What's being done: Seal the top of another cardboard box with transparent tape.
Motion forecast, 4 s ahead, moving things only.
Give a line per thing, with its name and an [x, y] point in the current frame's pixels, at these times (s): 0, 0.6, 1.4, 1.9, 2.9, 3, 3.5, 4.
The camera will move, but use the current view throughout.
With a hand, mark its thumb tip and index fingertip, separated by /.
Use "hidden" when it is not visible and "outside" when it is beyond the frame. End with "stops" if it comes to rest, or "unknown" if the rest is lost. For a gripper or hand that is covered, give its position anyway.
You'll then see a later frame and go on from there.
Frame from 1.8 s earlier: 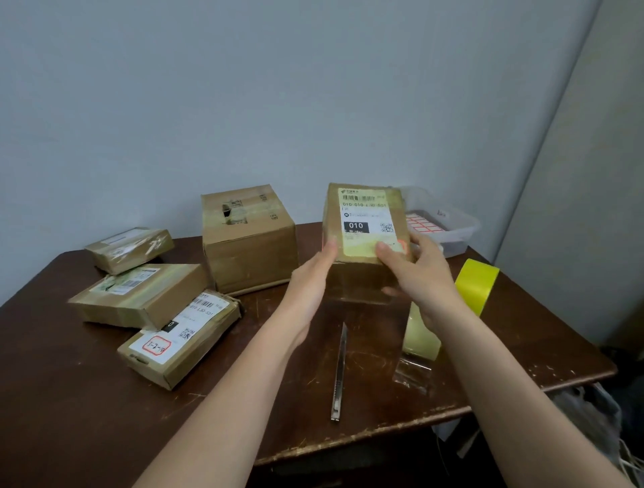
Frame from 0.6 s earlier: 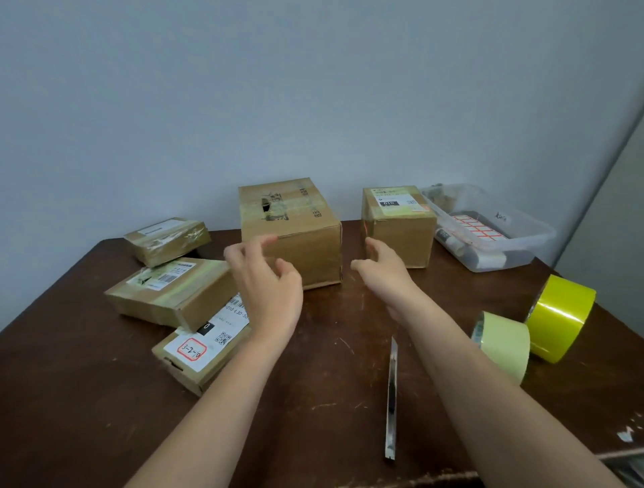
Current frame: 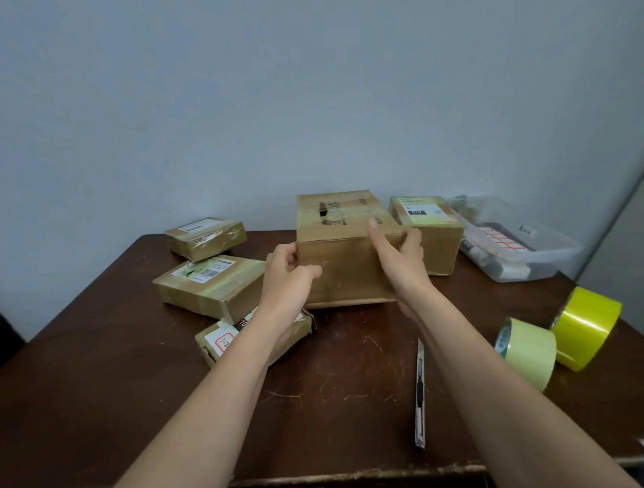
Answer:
large cardboard box with printed characters: [347, 249] [403, 333] [358, 406] [351, 362] [298, 401] [294, 403] stops
left hand: [317, 269]/[311, 245] [311, 325]/[311, 325] [305, 439]/[279, 425] [305, 369]/[227, 270] [213, 380]/[211, 363] [220, 384]/[213, 370] [264, 355]/[287, 337] [257, 352]/[282, 345]
right hand: [369, 219]/[397, 224] [455, 297]/[493, 294] [467, 306]/[467, 283] [471, 272]/[466, 247] [362, 333]/[354, 313] [363, 328]/[357, 320] [354, 347]/[313, 341] [341, 348]/[308, 374]

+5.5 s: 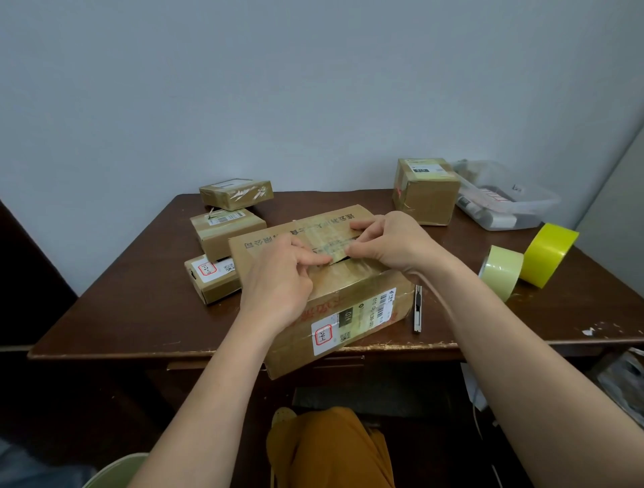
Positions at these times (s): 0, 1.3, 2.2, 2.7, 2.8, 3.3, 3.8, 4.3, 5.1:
pale transparent tape roll: [500, 272] hidden [512, 273] [541, 260] [565, 231] [549, 232] [486, 231] [433, 213] [399, 199]
left hand: [305, 254]/[331, 251] [313, 271]/[350, 244] [444, 308]/[453, 284] [485, 316]/[456, 300] [492, 307]/[469, 306] [469, 276]/[473, 292] [421, 261]/[428, 289] [349, 222]/[339, 252] [326, 227]/[321, 248]
right hand: [346, 254]/[349, 254] [487, 239]/[478, 227] [481, 289]/[471, 284] [499, 274]/[490, 268] [515, 248]/[505, 242] [506, 233]/[483, 229] [458, 218]/[456, 195] [400, 203]/[413, 194] [366, 202]/[374, 197]

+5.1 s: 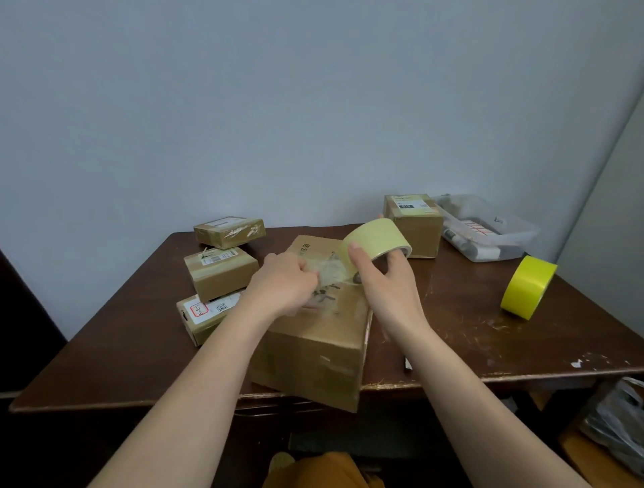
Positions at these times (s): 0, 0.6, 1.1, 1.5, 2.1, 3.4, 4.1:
large cardboard box with printed characters: [314, 320] [334, 324] [334, 326] [333, 327] [334, 328] [326, 325] [324, 325]
pale transparent tape roll: [375, 249] [412, 247] [431, 258] [427, 263] [423, 270] [418, 285] [416, 287]
left hand: [314, 269]/[309, 289] [334, 236]/[330, 266] [324, 252]/[323, 278] [322, 258]/[314, 283] [325, 263]/[312, 285] [379, 300]/[346, 262] [378, 299]/[356, 261]
right hand: [350, 244]/[357, 241] [387, 235]/[398, 229] [389, 250]/[437, 215] [384, 257]/[428, 221] [381, 264]/[423, 228] [381, 266]/[409, 248] [382, 267]/[404, 251]

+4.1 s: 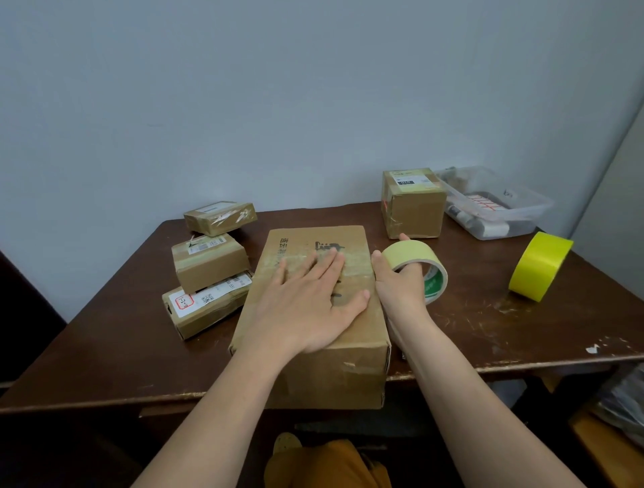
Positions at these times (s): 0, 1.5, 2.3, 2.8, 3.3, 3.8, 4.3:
large cardboard box with printed characters: [314, 316] [324, 318] [301, 314] [311, 344] [319, 335] stops
pale transparent tape roll: [414, 272] [406, 278] [353, 211] [273, 237] [372, 200] [400, 242] [401, 252]
left hand: [368, 288]/[346, 247] [353, 284]/[348, 255] [323, 251]/[257, 239] [285, 292]/[286, 282] [280, 298]/[270, 269] stops
right hand: [375, 251]/[401, 232] [392, 263]/[389, 268] [322, 172]/[349, 152] [231, 218]/[262, 188] [313, 186]/[340, 209] [351, 237]/[378, 245] [358, 246]/[382, 247]

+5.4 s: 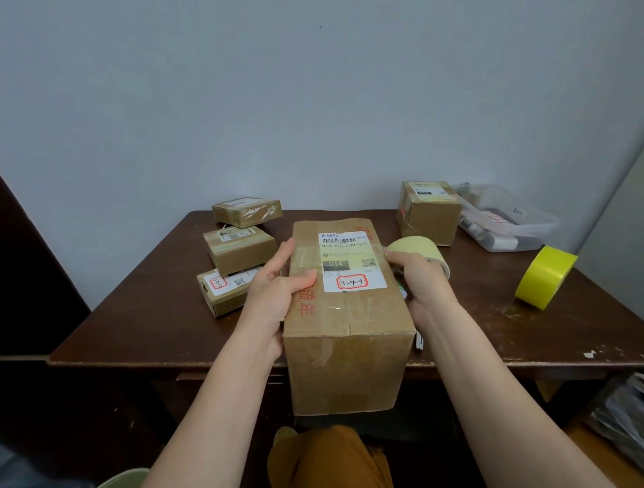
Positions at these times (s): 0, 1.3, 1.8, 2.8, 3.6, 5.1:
large cardboard box with printed characters: [346, 315] [355, 314] [354, 316] [319, 323] [310, 326] [318, 319]
pale transparent tape roll: [416, 265] [416, 261] [417, 258] [290, 232] [324, 237] [396, 241]
left hand: [315, 272]/[294, 236] [423, 300]/[380, 242] [423, 282]/[379, 238] [276, 289]/[269, 252] [270, 300]/[265, 255] [272, 291]/[262, 249]
right hand: [376, 257]/[384, 261] [383, 251]/[377, 258] [430, 227]/[377, 239] [276, 207]/[276, 220] [289, 229]/[309, 227] [357, 222]/[373, 240]

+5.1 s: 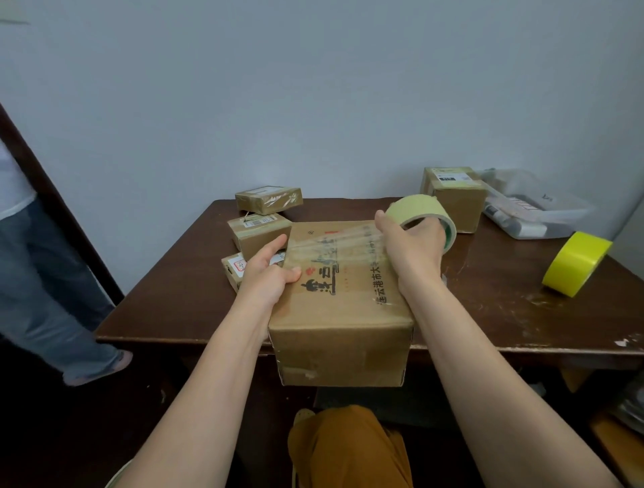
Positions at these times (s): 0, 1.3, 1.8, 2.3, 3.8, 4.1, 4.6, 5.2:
large cardboard box with printed characters: [341, 302] [342, 303] [341, 302] [341, 302] [342, 298] [348, 275] [351, 300] [332, 298]
pale transparent tape roll: [420, 225] [428, 266] [427, 267] [428, 266] [426, 251] [411, 201] [343, 195] [342, 195]
left hand: [296, 274]/[286, 234] [298, 270]/[288, 233] [298, 261]/[298, 234] [300, 273]/[337, 235] [417, 285]/[388, 227] [400, 255]/[363, 192] [319, 233]/[300, 200] [290, 248]/[285, 216]
right hand: [380, 206]/[395, 224] [399, 245]/[407, 256] [400, 245]/[407, 257] [398, 246]/[405, 257] [433, 210]/[442, 205] [407, 154]/[428, 142] [307, 170]/[351, 145] [293, 192]/[313, 201]

